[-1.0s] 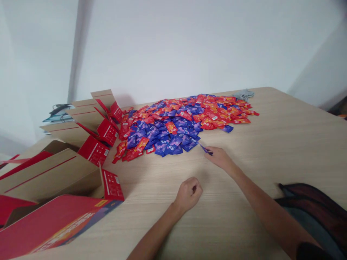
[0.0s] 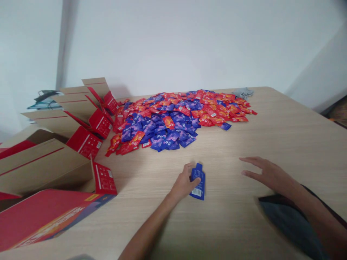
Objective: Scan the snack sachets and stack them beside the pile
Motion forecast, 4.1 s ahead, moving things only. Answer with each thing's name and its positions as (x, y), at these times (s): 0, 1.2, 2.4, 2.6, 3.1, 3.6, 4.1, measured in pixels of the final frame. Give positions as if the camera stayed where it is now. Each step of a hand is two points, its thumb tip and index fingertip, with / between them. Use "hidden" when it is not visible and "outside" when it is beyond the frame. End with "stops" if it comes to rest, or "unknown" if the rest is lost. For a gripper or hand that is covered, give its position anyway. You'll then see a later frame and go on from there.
purple bottle-shaped sachet: (198, 182) (196, 185) (192, 184) (192, 184) (195, 191) (193, 193) (196, 199)
purple bottle-shaped sachet: (187, 139) (187, 141) (213, 168) stops
gray and dark red cloth: (301, 222) (301, 222) (301, 222) (301, 207) (271, 186) (190, 199) (189, 191)
left hand: (200, 179)/(195, 166) (201, 192)/(198, 186) (199, 198)/(194, 184) (197, 210)/(194, 189) (195, 220)/(201, 213) (195, 231)/(201, 223) (195, 231)/(200, 224)
right hand: (242, 170)/(238, 159) (186, 152)/(185, 146) (282, 221)/(295, 191) (281, 219)/(295, 194) (278, 181)/(287, 170) (190, 203)/(183, 196) (193, 193)/(187, 183)

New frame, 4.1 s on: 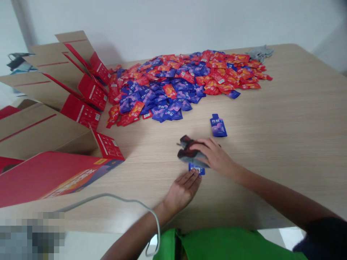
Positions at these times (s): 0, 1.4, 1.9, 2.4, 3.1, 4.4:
gray and dark red cloth: (194, 152) (188, 146) (190, 141) (192, 165) (189, 165) (189, 134)
right hand: (195, 157)/(189, 149) (192, 155)/(184, 149) (191, 149)/(183, 145) (191, 172)/(184, 163) (190, 168)/(181, 164) (192, 136)/(185, 128)

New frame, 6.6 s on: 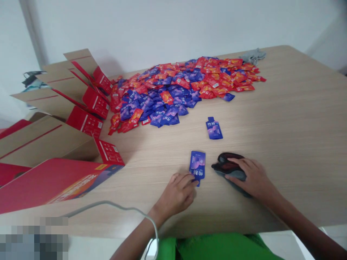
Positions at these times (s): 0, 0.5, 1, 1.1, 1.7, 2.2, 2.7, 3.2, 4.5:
gray and dark red cloth: (233, 171) (229, 166) (195, 164) (196, 156) (195, 164) (192, 178) (195, 138) (191, 159) (191, 178)
left hand: (192, 192)/(200, 184) (198, 198)/(202, 191) (198, 198)/(202, 193) (199, 198)/(202, 193) stops
right hand: (228, 176)/(228, 159) (232, 169)/(223, 155) (197, 171)/(189, 160) (198, 161)/(191, 150) (197, 172)/(189, 160) (196, 178)/(186, 166) (198, 144)/(191, 131) (194, 163)/(185, 152) (193, 181)/(184, 169)

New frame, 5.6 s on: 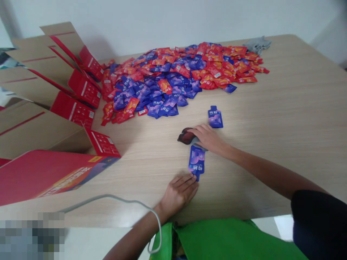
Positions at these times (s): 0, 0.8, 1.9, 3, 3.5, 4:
purple bottle-shaped sachet: (197, 161) (197, 161) (143, 142) (137, 141) stops
purple bottle-shaped sachet: (215, 118) (215, 118) (215, 118) (196, 147) (198, 166) (195, 156)
gray and dark red cloth: (192, 138) (195, 137) (239, 141) (247, 139) (193, 154) (190, 168)
left hand: (196, 189)/(200, 185) (197, 188)/(200, 185) (151, 148)/(152, 145) (200, 170)/(202, 164) (196, 183)/(202, 178) (194, 182)/(199, 181)
right hand: (195, 142)/(187, 130) (198, 142)/(191, 130) (239, 141)/(245, 133) (247, 139)/(252, 134) (194, 159)/(188, 148) (192, 175)/(186, 164)

